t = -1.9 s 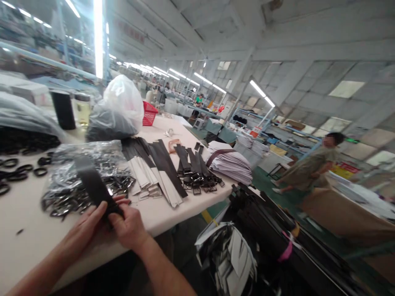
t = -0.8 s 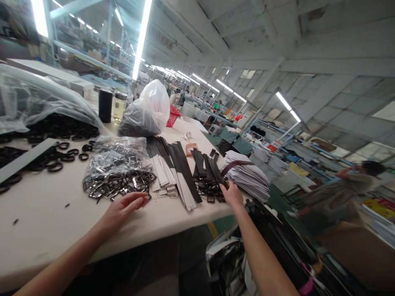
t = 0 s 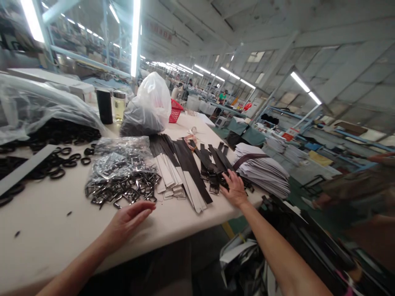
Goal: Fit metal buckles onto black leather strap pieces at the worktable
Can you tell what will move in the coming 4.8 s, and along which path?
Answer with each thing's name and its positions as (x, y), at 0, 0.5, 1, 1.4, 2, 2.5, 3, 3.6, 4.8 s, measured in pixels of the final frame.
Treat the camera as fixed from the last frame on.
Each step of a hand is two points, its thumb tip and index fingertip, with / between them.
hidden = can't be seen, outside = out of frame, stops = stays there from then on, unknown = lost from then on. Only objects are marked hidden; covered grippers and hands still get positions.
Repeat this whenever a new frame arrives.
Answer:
black leather strap: hidden (187, 167) (187, 167) (191, 175) (72, 253) (100, 287) (126, 278) (129, 283) (159, 236)
left hand: (151, 210)/(155, 208) (152, 212)/(157, 210) (151, 209)/(156, 207) (152, 211)/(157, 210) (64, 184)/(97, 180) (93, 257)/(110, 244) (109, 264)/(117, 239) (126, 273)/(135, 266) (97, 196)/(100, 203)
right hand: (223, 185)/(223, 174) (230, 177)/(235, 171) (185, 183)/(187, 176) (188, 172)/(189, 173) (156, 253)/(143, 240) (130, 284)/(135, 252) (126, 274)/(125, 261) (131, 271)/(129, 278) (157, 226)/(158, 226)

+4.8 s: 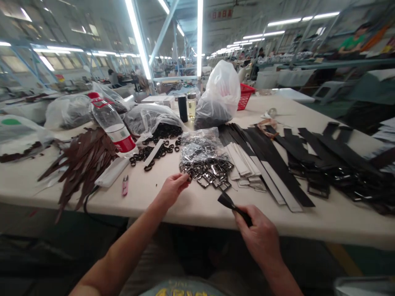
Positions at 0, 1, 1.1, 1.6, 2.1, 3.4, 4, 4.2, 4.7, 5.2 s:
black leather strap: (243, 216) (236, 241) (237, 238) (237, 229) (229, 225) (245, 241) (235, 238) (237, 245) (229, 211) (224, 212)
metal buckle: hidden hidden hidden hidden hidden (208, 170) (223, 184) (228, 200) (231, 202) (220, 199)
black keeper loop: (188, 177) (214, 231) (214, 227) hidden hidden hidden hidden hidden hidden hidden
left hand: (188, 174)/(190, 179) (219, 217)/(215, 221) (221, 211)/(218, 217) (228, 223)/(230, 217) (221, 230)/(220, 230) (206, 173)/(209, 172) (223, 189)/(221, 184) (228, 198)/(226, 196) (226, 201)/(227, 200) (219, 199)/(221, 195)
right hand: (237, 210)/(237, 210) (230, 238)/(229, 239) (232, 235)/(230, 236) (234, 229)/(232, 223) (222, 231)/(218, 221) (240, 222)/(232, 232) (235, 209)/(227, 215) (240, 209)/(230, 213) (233, 209)/(225, 211) (227, 212)/(221, 219)

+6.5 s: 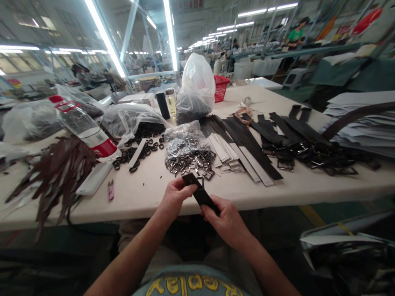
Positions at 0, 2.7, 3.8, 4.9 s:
black leather strap: (207, 200) (196, 210) (201, 164) (207, 159)
metal buckle: (196, 182) (182, 202) (202, 194) (213, 189)
black keeper loop: hidden hidden (201, 169) (207, 159)
left hand: (197, 187)/(195, 184) (177, 196)/(183, 189) (203, 192)/(205, 197) (163, 171)/(165, 174)
right hand: (202, 205)/(203, 213) (201, 207)/(214, 218) (196, 195)/(193, 188) (208, 177)/(206, 180)

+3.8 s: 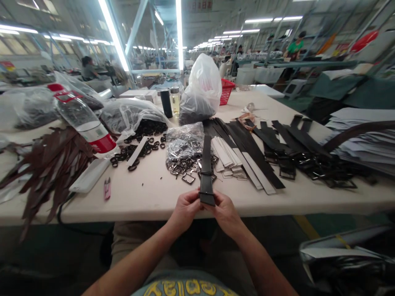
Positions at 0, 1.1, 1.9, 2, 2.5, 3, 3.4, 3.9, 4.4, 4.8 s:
metal buckle: (207, 200) (217, 195) (212, 195) (211, 193) (212, 192) (212, 191) (216, 189) (215, 190) (214, 190) (215, 193)
black keeper loop: (206, 173) (212, 163) (204, 166) (203, 167) (206, 168) (207, 167) (210, 165) (210, 167) (207, 167) (207, 170)
black keeper loop: hidden hidden (163, 164) (175, 167) (199, 176) (197, 166) (208, 177) (206, 180) (210, 180) (211, 187)
flat white strip: (137, 151) (137, 151) (145, 150) (147, 153) stops
left hand: (208, 198)/(209, 203) (166, 172)/(167, 175) (163, 165)/(162, 169) (175, 167)/(173, 171) (203, 181)/(200, 180) (201, 174)/(198, 162) (207, 178)/(204, 176) (205, 182)/(204, 180) (209, 183)/(208, 177) (212, 189)/(210, 189)
right hand: (201, 200)/(197, 193) (213, 182)/(209, 185) (207, 186)/(203, 189) (206, 187)/(203, 191) (208, 186)/(205, 192) (207, 187)/(206, 193) (210, 183)/(206, 189) (210, 184)/(206, 188) (208, 185)/(205, 189) (206, 193)/(203, 191)

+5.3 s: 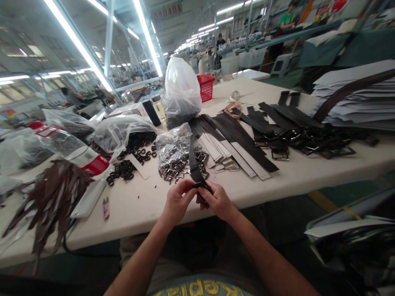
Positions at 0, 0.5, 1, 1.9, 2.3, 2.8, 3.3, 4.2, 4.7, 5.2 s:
black leather strap: (195, 169) (191, 174) (181, 171) (184, 173) (187, 171) (182, 170) (233, 106) (271, 123) stops
black leather strap: hidden hidden hidden hidden hidden hidden hidden (236, 140) (204, 169) (184, 190)
metal buckle: (206, 191) (205, 197) (205, 199) (204, 201) (205, 202) hidden hidden hidden hidden hidden
left hand: (198, 188)/(198, 187) (181, 165)/(191, 169) (190, 177)/(194, 175) (195, 184)/(206, 177) (197, 191)/(203, 176) (188, 181)/(200, 175) (185, 178)/(193, 172) (191, 180)/(195, 172) (185, 169)/(204, 167) (139, 168)/(148, 167)
right hand: (198, 188)/(199, 193) (197, 191)/(197, 198) (193, 187)/(193, 191) (201, 182)/(200, 197) (202, 179)/(201, 196) (196, 186)/(196, 193) (244, 114)/(244, 127) (243, 154)/(240, 156) (209, 181)/(205, 178) (228, 204)/(224, 207)

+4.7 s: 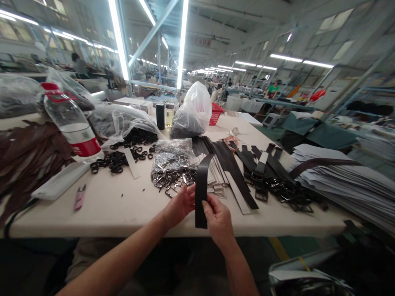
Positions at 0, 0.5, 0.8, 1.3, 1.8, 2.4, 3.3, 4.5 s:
black leather strap: (201, 187) (178, 203) (175, 216) (174, 227) (180, 231) (183, 231) (191, 220) (201, 213)
left hand: (186, 182)/(201, 186) (143, 167)/(149, 169) (138, 197)/(147, 192) (164, 223)/(169, 224) (169, 228)/(170, 231) (171, 229)/(173, 231) (171, 210)/(174, 218) (136, 168)/(134, 169)
right hand: (204, 201)/(199, 196) (215, 228)/(209, 230) (211, 227)/(209, 224) (171, 232)/(174, 218) (177, 231)/(176, 232) (183, 226)/(182, 231) (186, 221)/(187, 219) (194, 210)/(196, 212)

